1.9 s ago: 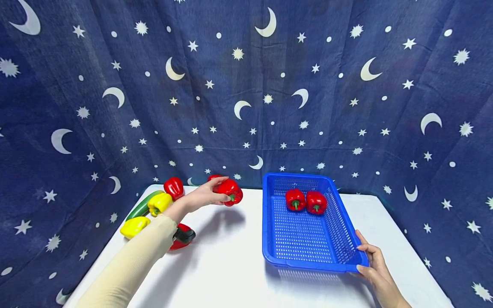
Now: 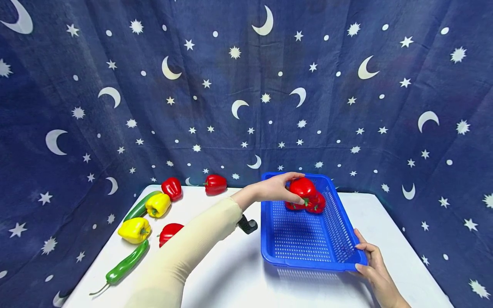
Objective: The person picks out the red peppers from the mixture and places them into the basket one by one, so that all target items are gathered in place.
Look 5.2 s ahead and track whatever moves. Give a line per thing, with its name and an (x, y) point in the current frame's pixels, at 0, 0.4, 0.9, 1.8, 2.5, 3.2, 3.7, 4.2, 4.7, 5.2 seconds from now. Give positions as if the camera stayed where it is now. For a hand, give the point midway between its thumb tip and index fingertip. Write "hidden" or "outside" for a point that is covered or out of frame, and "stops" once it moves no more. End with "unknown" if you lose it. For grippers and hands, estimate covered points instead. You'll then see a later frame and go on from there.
red bell pepper: (303, 191) (315, 195) (320, 205) (317, 223) (319, 227) (319, 225) stops
left hand: (307, 190) (319, 191) (324, 202) (323, 221) (325, 224) (323, 221) (322, 220) (320, 219) (320, 218) (315, 216)

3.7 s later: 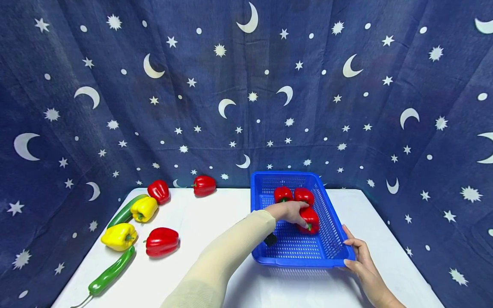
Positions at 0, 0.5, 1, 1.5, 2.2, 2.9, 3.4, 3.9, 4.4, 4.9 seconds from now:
left hand: (311, 217) (309, 217) (309, 216) (304, 214) (307, 206) (289, 198) (262, 194) (227, 197) (200, 204) (180, 213)

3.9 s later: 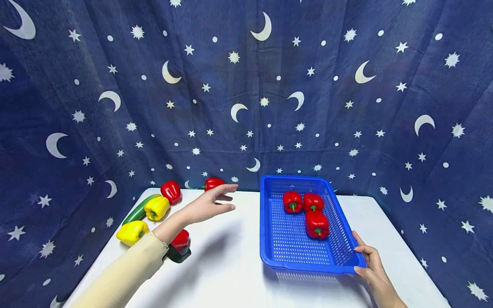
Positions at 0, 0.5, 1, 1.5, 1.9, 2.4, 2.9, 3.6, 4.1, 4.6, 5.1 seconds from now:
red bell pepper: (176, 240) (176, 240) (176, 240) (176, 240) (176, 240) (176, 242) (177, 243) (183, 242) (184, 242) (183, 242) (182, 233)
left hand: (238, 198) (211, 204) (192, 213) (177, 227) (173, 234) (176, 236) (177, 237) (182, 238) (182, 240) (183, 238) (183, 230)

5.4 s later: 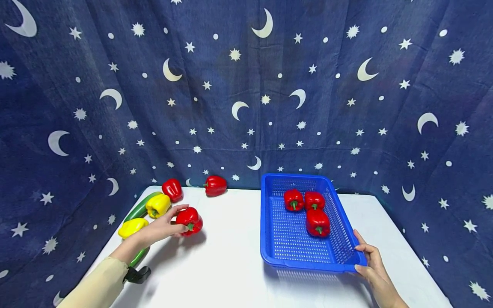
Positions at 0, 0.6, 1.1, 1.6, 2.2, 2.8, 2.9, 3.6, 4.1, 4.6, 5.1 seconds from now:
red bell pepper: (189, 222) (200, 212) (211, 207) (223, 203) (243, 201) (254, 202) (257, 203) (270, 205) (281, 206) (290, 212) (291, 214)
left hand: (188, 218) (200, 209) (211, 204) (224, 199) (244, 198) (257, 200) (258, 200) (272, 202) (283, 204) (292, 209) (294, 211)

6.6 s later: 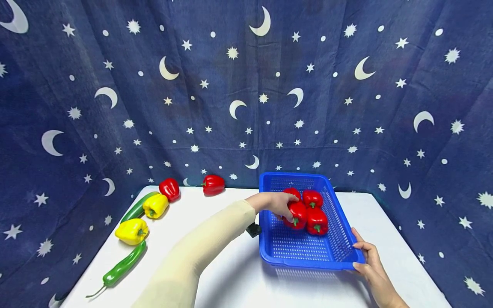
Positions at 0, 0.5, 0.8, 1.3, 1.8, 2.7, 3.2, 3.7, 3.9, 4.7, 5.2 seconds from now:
left hand: (298, 214) (298, 212) (298, 214) (299, 219) (296, 222) (293, 217) (295, 204) (288, 182) (280, 174) (247, 175) (225, 179)

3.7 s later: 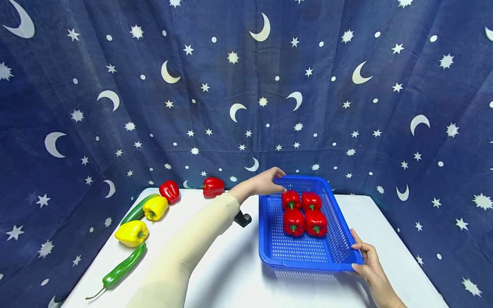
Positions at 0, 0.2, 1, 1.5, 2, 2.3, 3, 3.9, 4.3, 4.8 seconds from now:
red bell pepper: (213, 187) (213, 187) (213, 187) (213, 187) (213, 187) (215, 186) (215, 187) (217, 190) (222, 196) (224, 204)
left hand: (288, 184) (279, 176) (246, 177) (225, 181) (213, 183) (214, 184) (212, 184) (214, 189) (219, 194) (224, 200)

